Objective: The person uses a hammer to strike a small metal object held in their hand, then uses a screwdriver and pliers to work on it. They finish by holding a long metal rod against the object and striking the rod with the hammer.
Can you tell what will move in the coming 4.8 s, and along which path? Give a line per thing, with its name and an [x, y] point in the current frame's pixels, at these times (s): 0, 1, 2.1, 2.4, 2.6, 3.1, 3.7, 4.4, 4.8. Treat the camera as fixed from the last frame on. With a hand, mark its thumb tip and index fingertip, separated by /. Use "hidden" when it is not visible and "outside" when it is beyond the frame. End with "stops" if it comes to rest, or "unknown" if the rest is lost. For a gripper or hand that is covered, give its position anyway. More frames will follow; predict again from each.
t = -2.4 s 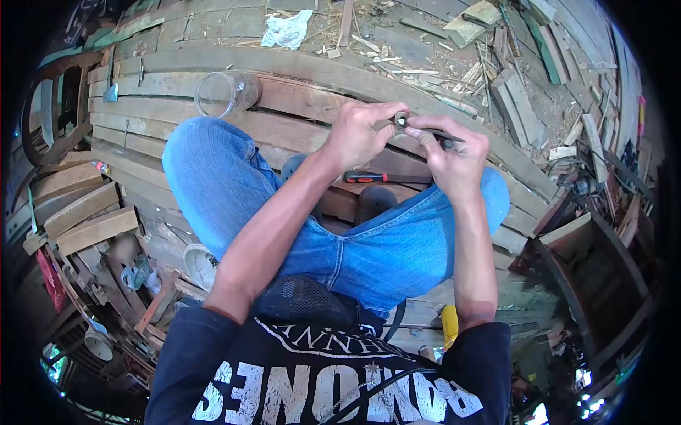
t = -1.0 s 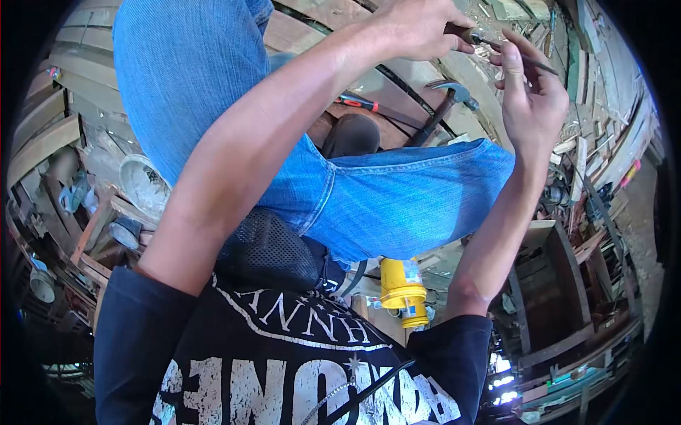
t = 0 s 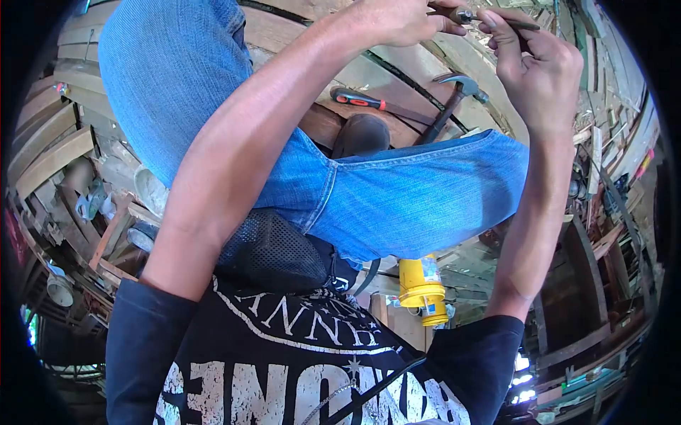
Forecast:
wooden tool handle with metal ferrule: [451, 14] [435, 11] [484, 11] [461, 1] outside outside outside outside outside
left hand: [457, 29]/[469, 17] [452, 9]/[451, 10] outside outside outside outside outside outside outside
right hand: [496, 17]/[490, 9] outside/[505, 8] [473, 1]/[484, 7] [450, 22]/[472, 10] [418, 7]/outside outside [365, 7]/outside [370, 24]/outside [372, 9]/outside

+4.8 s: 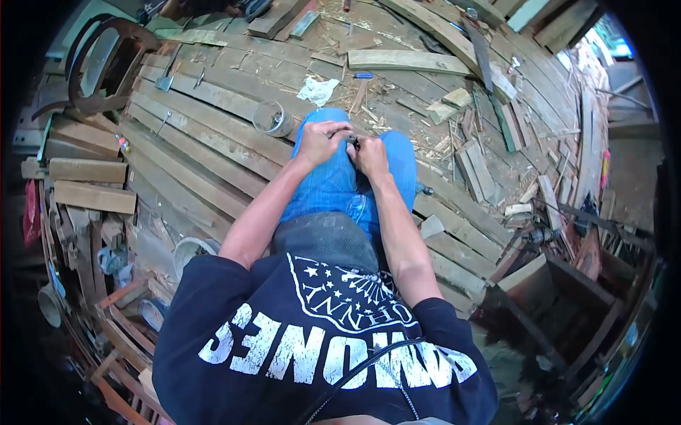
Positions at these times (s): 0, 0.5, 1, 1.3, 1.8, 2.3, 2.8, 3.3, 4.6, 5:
claw hammer with black handle: [422, 190] [422, 190] [412, 199] [412, 195] [422, 198] [407, 158] [376, 141] [378, 122] [379, 119] [373, 117]
left hand: [347, 133]/[348, 128] [359, 131]/[363, 127] [347, 126]/[349, 122] [352, 132]/[355, 128] [354, 136]/[359, 131] [355, 136]/[360, 130] [351, 133]/[356, 127] [356, 131]/[360, 124] stops
right hand: [350, 148]/[355, 142] [356, 152]/[362, 145] [413, 212]/[426, 216] [403, 207]/[415, 209] [418, 206]/[418, 213] [409, 182]/[413, 185] [382, 165]/[392, 155] [383, 151]/[392, 152] [381, 148]/[390, 153] [378, 143]/[388, 149]

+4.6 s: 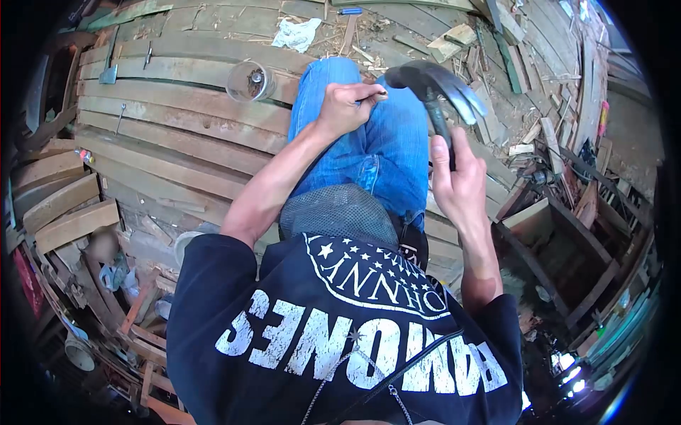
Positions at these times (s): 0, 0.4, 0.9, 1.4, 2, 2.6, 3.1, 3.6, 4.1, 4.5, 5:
claw hammer with black handle: [435, 109] [430, 109] [425, 108] [424, 104] [436, 101] [482, 137] [480, 142] [507, 136] [530, 166] [603, 242] [580, 207]
wooden tool handle with metal ferrule: [372, 97] [371, 96] [373, 96] [375, 96] [376, 95] [369, 97] [394, 52] hidden hidden [565, 374] [452, 121]
thin dark metal rod: hidden hidden hidden hidden hidden [381, 97] [409, 27] hidden hidden hidden [581, 44]
left hand: [378, 96]/[383, 89] [379, 94]/[382, 89] [377, 93]/[381, 87] [378, 94]/[382, 88] [381, 96]/[382, 89] [374, 114]/[375, 87] [410, 62]/[404, 55] unknown
right hand: [430, 140]/[436, 143] [428, 137]/[437, 139] [428, 134]/[438, 138] [428, 133]/[437, 133] [434, 134]/[441, 136] [479, 158]/[476, 168] [477, 164]/[476, 174] [502, 155]/[498, 168] [515, 180]/[508, 188] [588, 266]/[564, 242] [567, 249]/[543, 211]

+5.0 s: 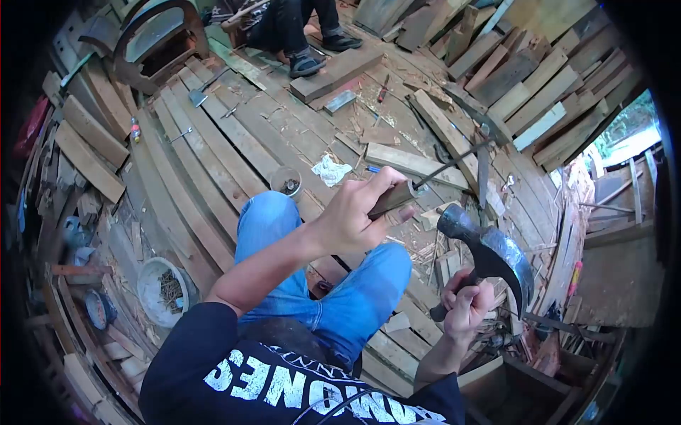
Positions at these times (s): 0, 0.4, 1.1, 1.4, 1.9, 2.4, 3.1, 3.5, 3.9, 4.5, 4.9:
claw hammer with black handle: [482, 267] [459, 206] [415, 223] [406, 240] [412, 254] [407, 247] [402, 242] [406, 240] [401, 240] [400, 239] [407, 239]
wooden tool handle with metal ferrule: [392, 199] [380, 173] [355, 219] [360, 233] [371, 231] stops
thin dark metal rod: [454, 161] [399, 141] [367, 219] [368, 233] [389, 230] [389, 231] [388, 228] [389, 226] stops
left hand: [407, 213]/[401, 189] [383, 171]/[391, 177] [353, 229]/[362, 220] [364, 242]/[370, 234] [368, 236]/[374, 229] [367, 236]/[375, 228] [368, 232]/[377, 225] [366, 234]/[373, 225] stops
right hand: [473, 291]/[457, 281] [446, 222]/[440, 240] [407, 237]/[406, 249] [401, 253]/[399, 268] [410, 266]/[407, 281] [406, 260]/[408, 275] [401, 255]/[404, 269] stops

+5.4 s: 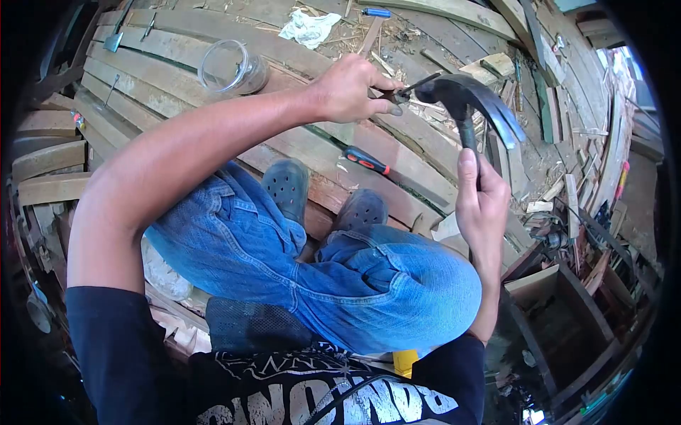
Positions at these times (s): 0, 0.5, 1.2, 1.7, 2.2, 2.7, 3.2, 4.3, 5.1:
claw hammer with black handle: [463, 118] [457, 118] [475, 108] [456, 109] [455, 104] [448, 109] [469, 101] [463, 101] [460, 100]
wooden tool handle with metal ferrule: [392, 97] [389, 96] [388, 95] [383, 86] stops
thin dark metal rod: [424, 82] [421, 84] [417, 81] [412, 68] [409, 71] [407, 70] [408, 72] [406, 73] [391, 102]
left hand: [386, 105]/[390, 92] [389, 109]/[392, 92] [389, 107]/[392, 90] [390, 100]/[390, 81] [387, 102]/[384, 84] [384, 103]/[387, 82] [386, 104]/[384, 84] [383, 104]/[382, 81] [385, 101]/[391, 77]
right hand: [462, 153]/[464, 179] [457, 152]/[457, 173] [463, 148]/[457, 168] [455, 144]/[452, 168] [453, 140]/[453, 160] [452, 143]/[453, 167] [466, 139]/[459, 166] [448, 140]/[447, 164] [450, 138]/[450, 159]

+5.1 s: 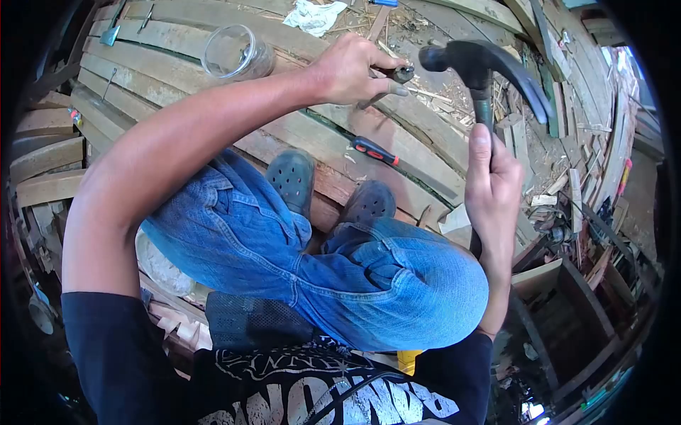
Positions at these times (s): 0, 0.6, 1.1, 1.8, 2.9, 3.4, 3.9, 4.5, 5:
claw hammer with black handle: [480, 91] [483, 86] [482, 81] [505, 88] [498, 84] [519, 97] [466, 94] [498, 96] [460, 92]
thin dark metal rod: [410, 91] [398, 114] stops
left hand: [399, 90]/[405, 65] [401, 87]/[405, 62] [398, 84]/[400, 59] [396, 96]/[401, 72] [397, 94]/[400, 69] [389, 89]/[398, 69] [390, 94]/[398, 72] [388, 89]/[400, 75] [380, 82]/[404, 73]
right hand: [470, 130]/[467, 151] [475, 122]/[467, 151] [481, 123]/[482, 136] [492, 135]/[486, 147] [483, 129]/[475, 144] [497, 142]/[490, 156] [463, 136]/[467, 149] [476, 139]/[477, 149] [462, 130]/[462, 139]

